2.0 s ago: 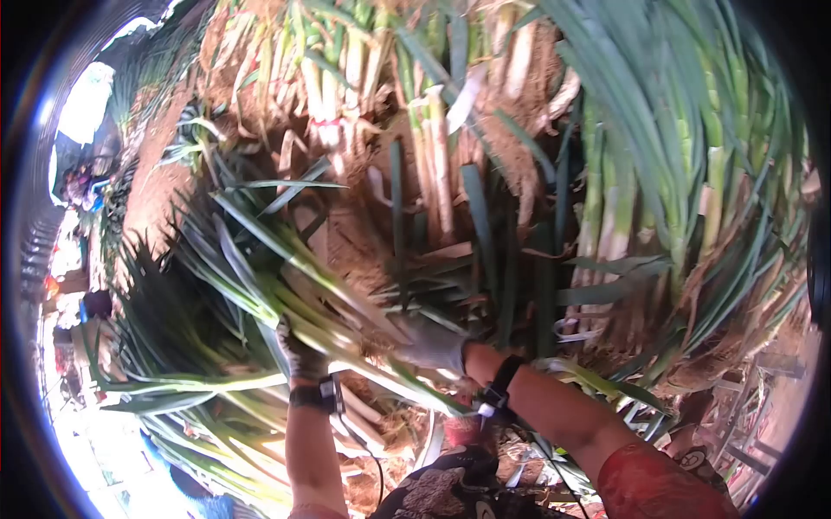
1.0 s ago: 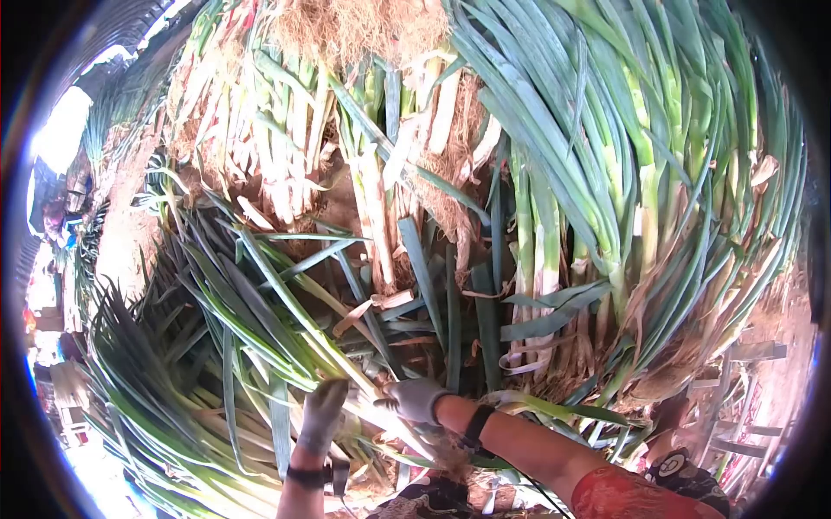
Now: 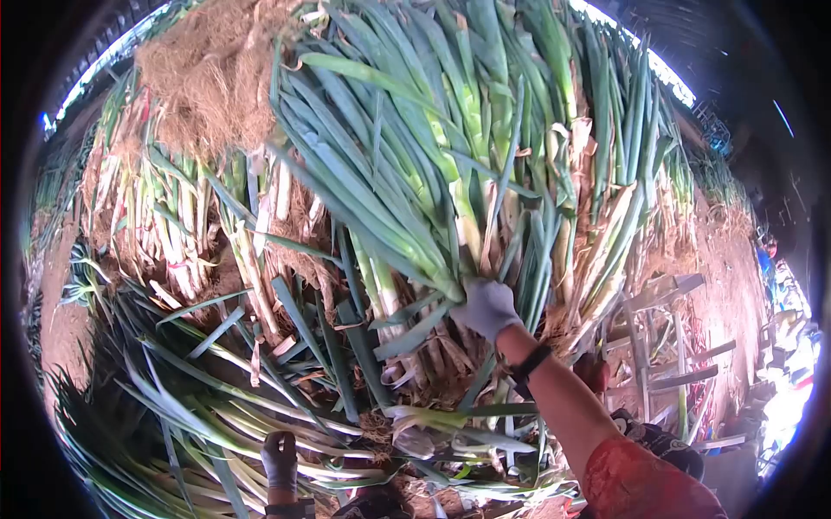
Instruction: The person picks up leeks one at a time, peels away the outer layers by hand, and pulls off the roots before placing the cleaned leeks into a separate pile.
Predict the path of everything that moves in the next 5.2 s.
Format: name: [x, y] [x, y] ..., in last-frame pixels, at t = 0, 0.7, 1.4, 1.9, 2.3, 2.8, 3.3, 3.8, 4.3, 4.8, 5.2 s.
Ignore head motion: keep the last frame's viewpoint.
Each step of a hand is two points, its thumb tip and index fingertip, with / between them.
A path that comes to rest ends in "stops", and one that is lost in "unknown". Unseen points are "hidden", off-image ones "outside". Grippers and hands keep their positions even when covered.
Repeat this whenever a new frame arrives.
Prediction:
large leek with long leaves: [441, 276] hidden outside [718, 427] [734, 436] [683, 379] [730, 408] [741, 371] [726, 382] [732, 427] [727, 443]

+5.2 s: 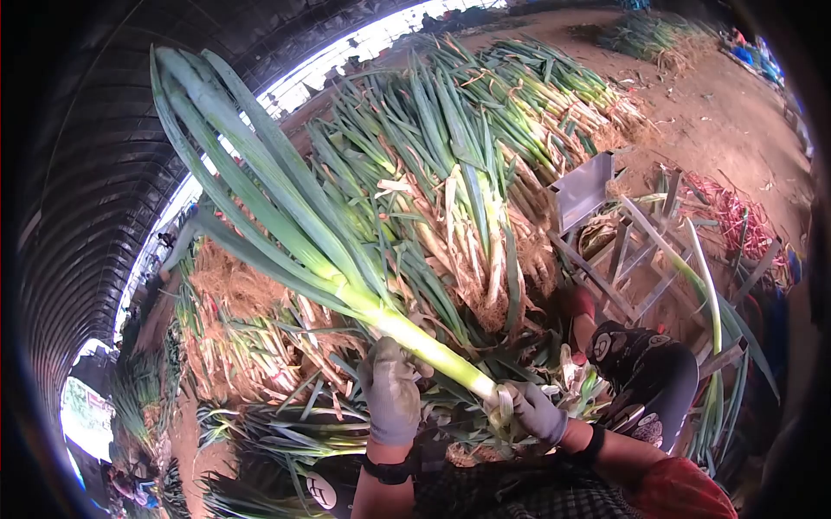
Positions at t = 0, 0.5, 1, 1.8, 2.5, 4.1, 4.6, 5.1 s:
large leek with long leaves: [364, 304] [373, 313] [335, 351] [281, 363] [272, 366] [192, 439] hidden hidden
left hand: [389, 346]/[410, 327] [400, 358]/[416, 355] [366, 360]/[386, 337] [284, 370]/[295, 349] [270, 358]/[291, 341] [191, 433]/[195, 431] [284, 517]/[291, 518] [291, 511]/[293, 511]
right hand: [508, 391]/[488, 403] [514, 395]/[493, 410] [505, 395]/[492, 415] [364, 367]/[373, 363] [359, 415]/[346, 386] [453, 406]/[444, 382] [410, 372]/[416, 367] [394, 310]/[408, 306]

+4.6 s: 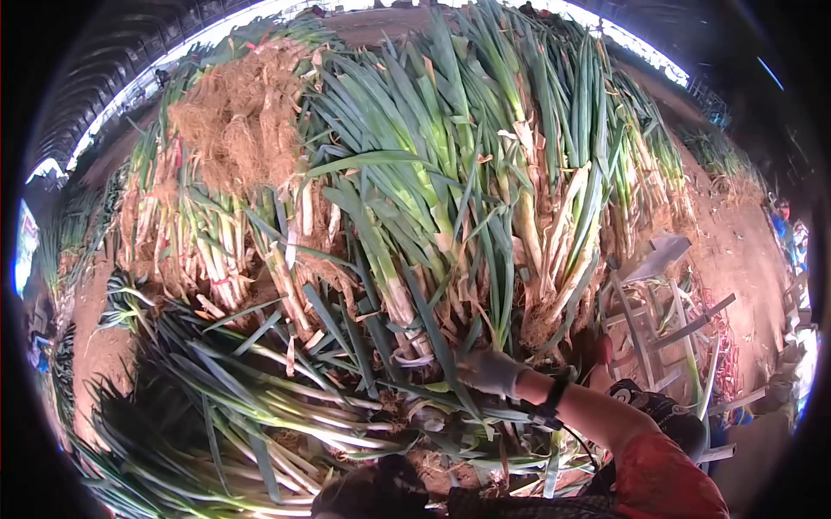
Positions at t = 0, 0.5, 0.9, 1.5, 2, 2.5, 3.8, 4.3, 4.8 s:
leek with broad drooping leaves: [443, 231] [433, 241] [431, 277] [498, 398] [472, 397] [446, 378] [504, 382] [518, 418] [531, 415]
left hand: [198, 495]/[204, 494] [204, 482]/[204, 480] [255, 403]/[263, 385] [554, 430]/[552, 404] [519, 433]/[514, 417] [487, 427]/[470, 393] [569, 421]/[552, 375] [591, 493]/[592, 416] [611, 482]/[606, 415]
right hand: [458, 374]/[460, 367] [444, 277]/[459, 278] [485, 356]/[496, 330] [607, 500]/[605, 466] [614, 446]/[618, 441] [569, 515]/[557, 486] [587, 472]/[567, 445] [602, 489]/[574, 464] [601, 491]/[578, 476]

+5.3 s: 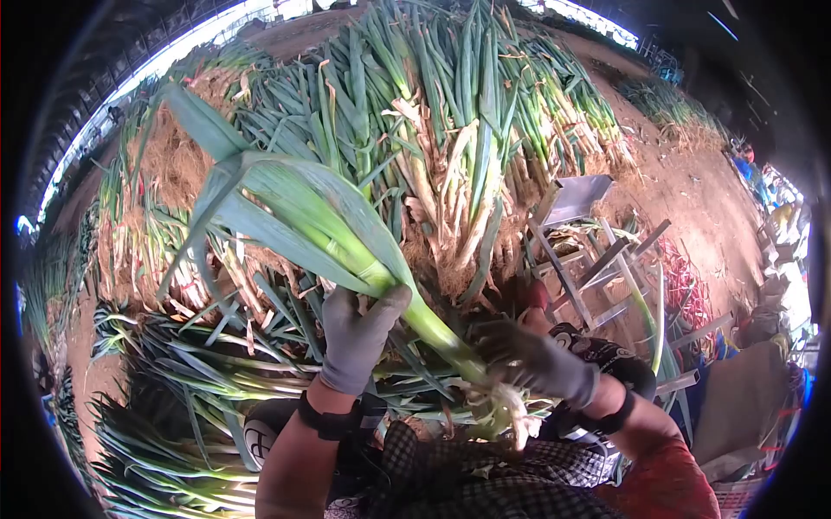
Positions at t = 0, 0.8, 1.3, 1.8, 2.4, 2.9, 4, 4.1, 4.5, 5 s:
leek with broad drooping leaves: [396, 293] [369, 303] [370, 304] [371, 315] [390, 320] [393, 321] [394, 325] [396, 324] [396, 329] [372, 313]
left hand: [401, 294]/[397, 282] [380, 310]/[379, 287] [386, 303]/[385, 290] [378, 308]/[381, 295] [420, 321]/[423, 325] [421, 322]/[427, 327] [425, 322]/[426, 325] [432, 325]/[431, 325] [442, 342]/[439, 332] [382, 318]/[391, 301]
right hand: [486, 374]/[478, 344] [400, 363]/[423, 352] [412, 363]/[429, 351] [527, 405]/[526, 389] [485, 380]/[474, 371] [485, 391]/[485, 379] [543, 386]/[535, 386] [519, 405]/[527, 378] [514, 389]/[508, 383] [520, 438]/[524, 432]

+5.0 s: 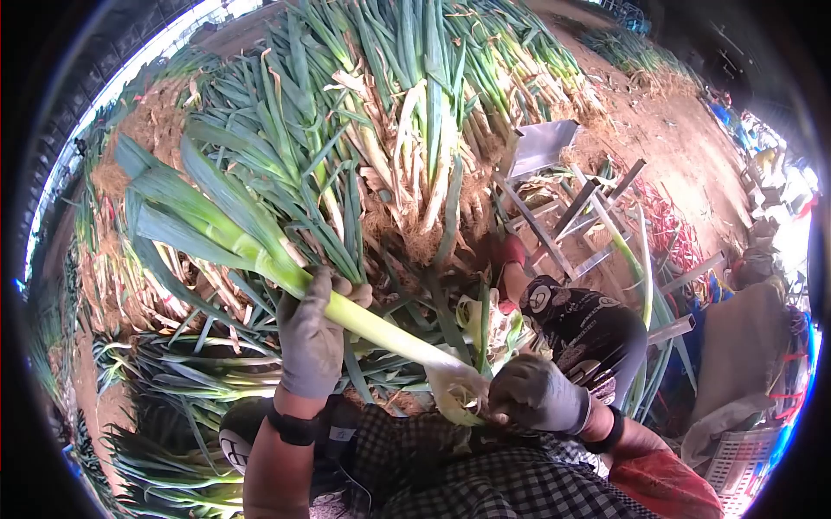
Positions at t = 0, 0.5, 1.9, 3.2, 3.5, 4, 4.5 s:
leek with broad drooping leaves: [309, 288] [193, 274] [132, 370] hidden hidden hidden hidden
leek with straight pointed leaves: hidden hidden [340, 293] [250, 208] [266, 248] [307, 259] [293, 249]
left hand: [317, 291]/[327, 273] [164, 240]/[188, 234] [111, 355]/[126, 355] [189, 262]/[217, 253] [257, 258]/[264, 226] [309, 271]/[313, 247] [300, 261]/[304, 244]
right hand: [495, 406]/[498, 399] [348, 351]/[322, 375] [365, 325]/[367, 316] [365, 307]/[357, 316] [422, 358]/[400, 372] [393, 304]/[390, 307] [360, 281]/[346, 268]

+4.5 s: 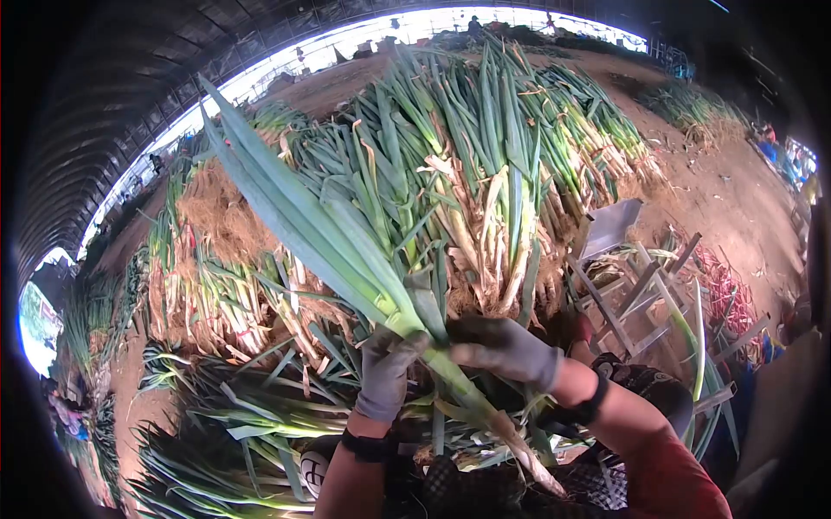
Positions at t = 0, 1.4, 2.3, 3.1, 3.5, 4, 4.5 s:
leek with straight pointed leaves: [409, 327] [409, 338] [403, 353] [403, 354] [397, 358] [393, 358] [407, 361]
left hand: [412, 337]/[416, 323] [421, 353]/[421, 332] [420, 355]/[421, 347] [424, 350]/[424, 343] [418, 356]/[418, 344] [413, 355]/[418, 353] [421, 356]/[440, 371]
right hand: [464, 358]/[453, 348] [462, 402]/[468, 394] [516, 459]/[512, 447] [449, 429]/[456, 405] [446, 442]/[456, 433] [468, 465]/[467, 454] [530, 469]/[537, 440]

